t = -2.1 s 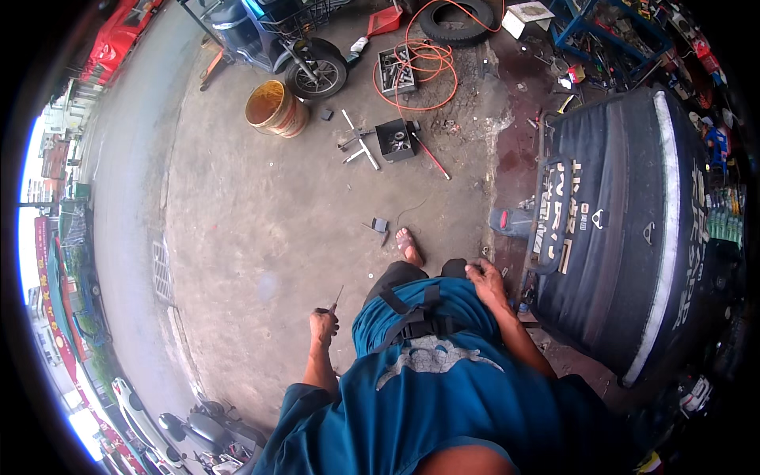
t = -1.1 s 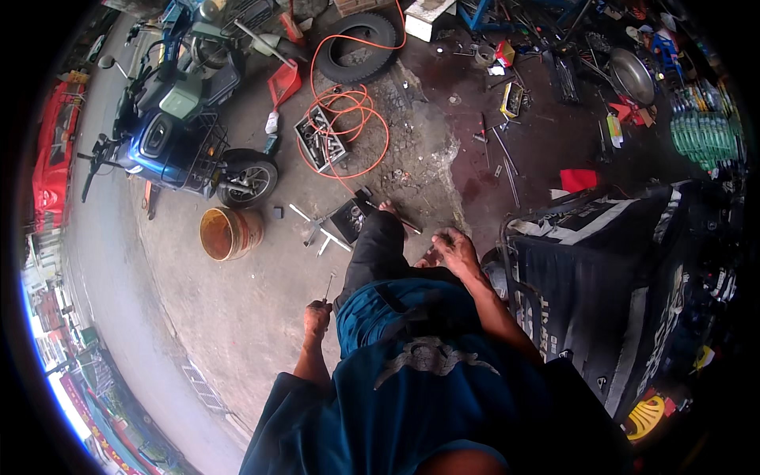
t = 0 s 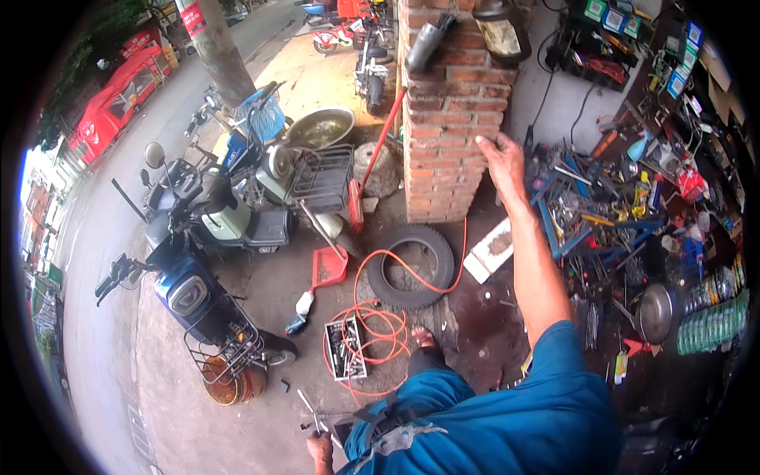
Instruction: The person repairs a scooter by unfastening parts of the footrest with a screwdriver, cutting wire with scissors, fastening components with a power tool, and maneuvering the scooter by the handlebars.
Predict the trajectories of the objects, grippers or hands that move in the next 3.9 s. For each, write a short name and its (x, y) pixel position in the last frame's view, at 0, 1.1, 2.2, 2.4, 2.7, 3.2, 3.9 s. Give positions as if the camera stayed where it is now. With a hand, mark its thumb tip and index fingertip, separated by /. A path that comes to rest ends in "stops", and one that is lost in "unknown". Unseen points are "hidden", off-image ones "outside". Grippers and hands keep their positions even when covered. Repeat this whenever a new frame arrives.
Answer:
small thin screwdriver: (318, 427) (360, 429) (354, 424) (359, 427) (350, 404) (310, 411) (330, 460)
black zip tie: hidden (445, 23) outside outside (394, 54) (283, 332) (278, 436)
black zip tie: hidden (445, 23) outside outside (394, 54) (283, 332) (278, 436)
left hand: (327, 434)/(327, 435) (362, 426)/(366, 433) (359, 419)/(360, 421) (367, 423)/(369, 426) (360, 396)/(362, 397) (319, 397)/(318, 384) (328, 457)/(335, 449)
right hand: (476, 140)/(478, 138) (432, 29)/(443, 32) outside outside (392, 16)/(386, 19) (248, 307)/(256, 308) (303, 453)/(311, 446)

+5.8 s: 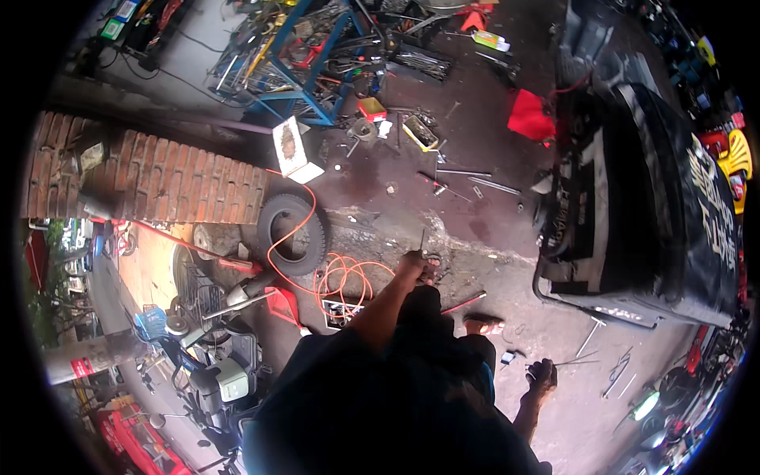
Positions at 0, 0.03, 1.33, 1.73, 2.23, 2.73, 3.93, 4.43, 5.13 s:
black zip tie: (570, 362) (568, 364) hidden (553, 383) (591, 397) (620, 427) (616, 359) (641, 343) (698, 269)
black zip tie: (570, 360) (568, 362) hidden (556, 386) (595, 398) (626, 430) (628, 353) (648, 341) (703, 269)
blue-handled scissors: (616, 372) (616, 372) (616, 372) (616, 372) (616, 372) (616, 372) (608, 370) (631, 362) (698, 289)
left hand: (430, 259)/(432, 257) (428, 256)/(430, 253) (381, 282)/(380, 287) (434, 280)/(435, 276) (580, 396)/(577, 391) (615, 417)/(609, 417) (614, 357)/(612, 358) (635, 352)/(633, 352) (691, 282)/(693, 275)
right hand: (553, 361)/(545, 359) (551, 361)/(544, 359) (546, 365)/(541, 365) (539, 374)/(531, 370) (581, 395)/(576, 388) (619, 419)/(614, 411) (596, 372)/(593, 377) (623, 370)/(620, 370) (697, 290)/(695, 290)

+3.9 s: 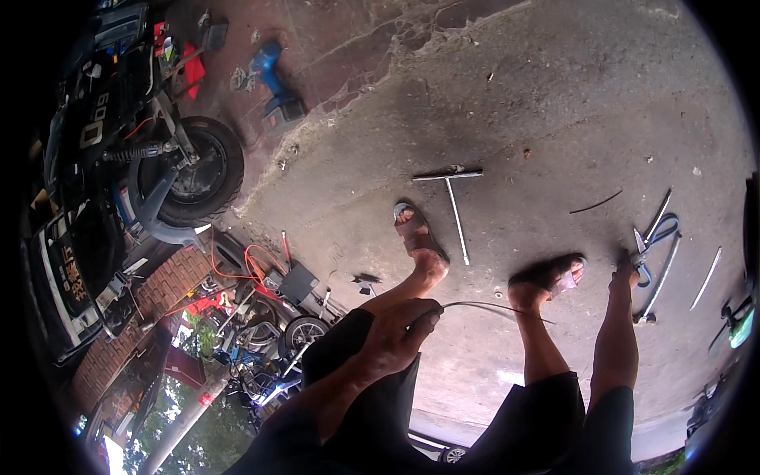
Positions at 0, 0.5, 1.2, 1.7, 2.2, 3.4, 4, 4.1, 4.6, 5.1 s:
black zip tie: (484, 305) (371, 317) hidden (79, 138) (162, 103) (202, 61) (166, 123) (166, 132) (161, 125) hidden
black zip tie: (484, 305) (318, 342) hidden (68, 141) (151, 104) (243, 37) stops
blue-handled scissors: (647, 247) (593, 301) hidden hidden (141, 41) (229, 20) stops
left hand: (436, 314)/(438, 311) (337, 357)/(346, 352) unknown
right hand: (626, 252)/(624, 262) (584, 324)/(585, 315) unknown

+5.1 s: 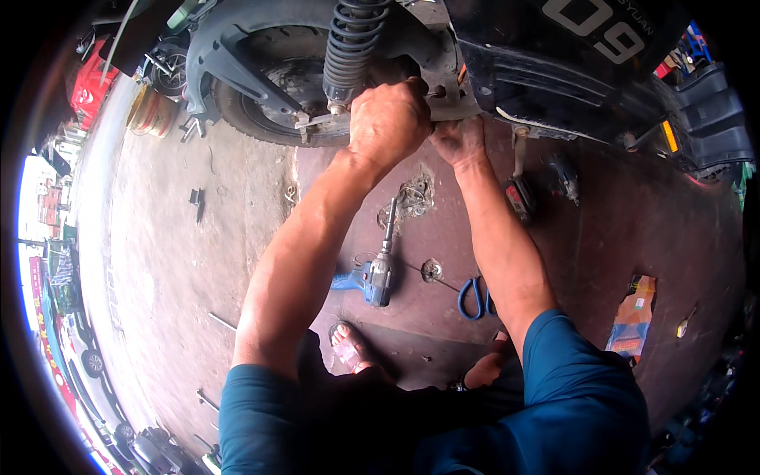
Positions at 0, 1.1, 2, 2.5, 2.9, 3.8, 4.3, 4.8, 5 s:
left hand: (413, 101)/(420, 97) (441, 101)/(449, 97) (444, 106)/(450, 96) (448, 105)/(456, 95) (441, 108)/(450, 99) (460, 156)/(463, 142) (450, 249)/(462, 236) (385, 290)/(390, 280) (387, 291)/(388, 286)
right hand: (467, 92)/(451, 83) (458, 132)/(459, 122) (452, 114)/(451, 112) (455, 114)/(453, 112) (455, 111)/(452, 110) (466, 139)/(456, 135) (461, 139)/(466, 150) (476, 228)/(482, 224) (465, 265)/(470, 256)

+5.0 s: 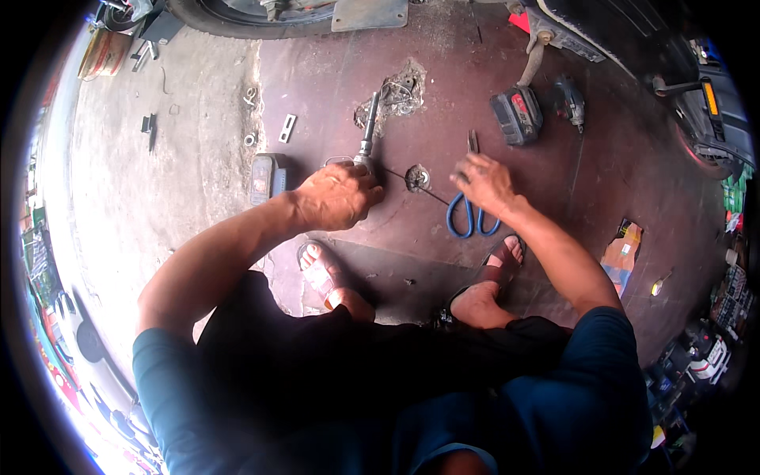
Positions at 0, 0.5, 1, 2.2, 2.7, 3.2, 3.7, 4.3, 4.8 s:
black zip tie: (420, 188) (420, 188) (387, 187) outside outside (312, 7) outside stops
left hand: (367, 202)/(368, 197) (335, 168)/(334, 168) (333, 167)/(335, 167) outside outside outside (317, 1)/outside stops
right hand: (455, 177)/(460, 167) (418, 185)/(420, 175) (412, 187)/(415, 181) outside (374, 7)/outside (361, 36)/(363, 36) (330, 30)/(333, 21) (338, 23)/(341, 18) (336, 21)/(337, 16)

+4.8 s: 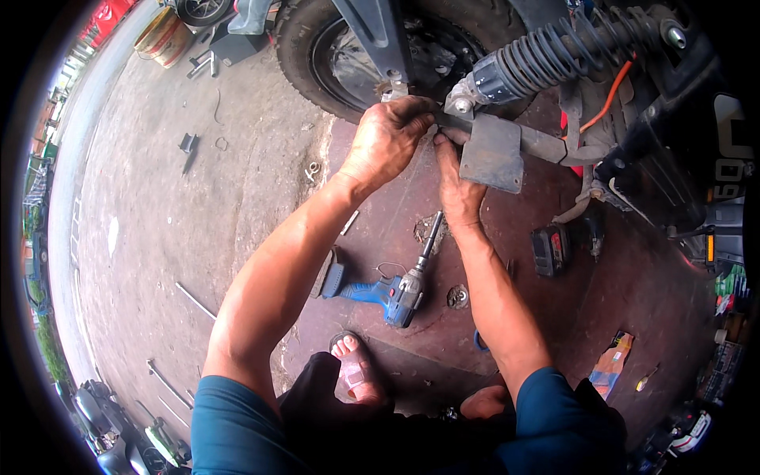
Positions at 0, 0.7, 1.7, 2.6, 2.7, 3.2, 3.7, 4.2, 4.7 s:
black zip tie: (564, 151) (564, 151) (564, 151) (550, 159) (551, 157) (555, 149) (558, 142) stops
black zip tie: (437, 125) (438, 124) (452, 125) (447, 152) (447, 152) (447, 152) (445, 149) (441, 130) (441, 130)
left hand: (432, 119)/(430, 107) (433, 124)/(433, 116) (432, 194)/(432, 183) (413, 206)/(406, 207) (420, 201)/(413, 200) (408, 203)/(401, 201) (385, 217)/(381, 216) (380, 216)/(377, 214) (396, 108)/(387, 119)
right hand: (439, 142)/(440, 137) (439, 136)/(439, 131) (447, 145)/(448, 147) (565, 167)/(544, 164) (555, 162)/(540, 161) (531, 163)/(523, 169) (444, 129)/(437, 130) (449, 146)/(447, 146) (514, 192)/(510, 190)

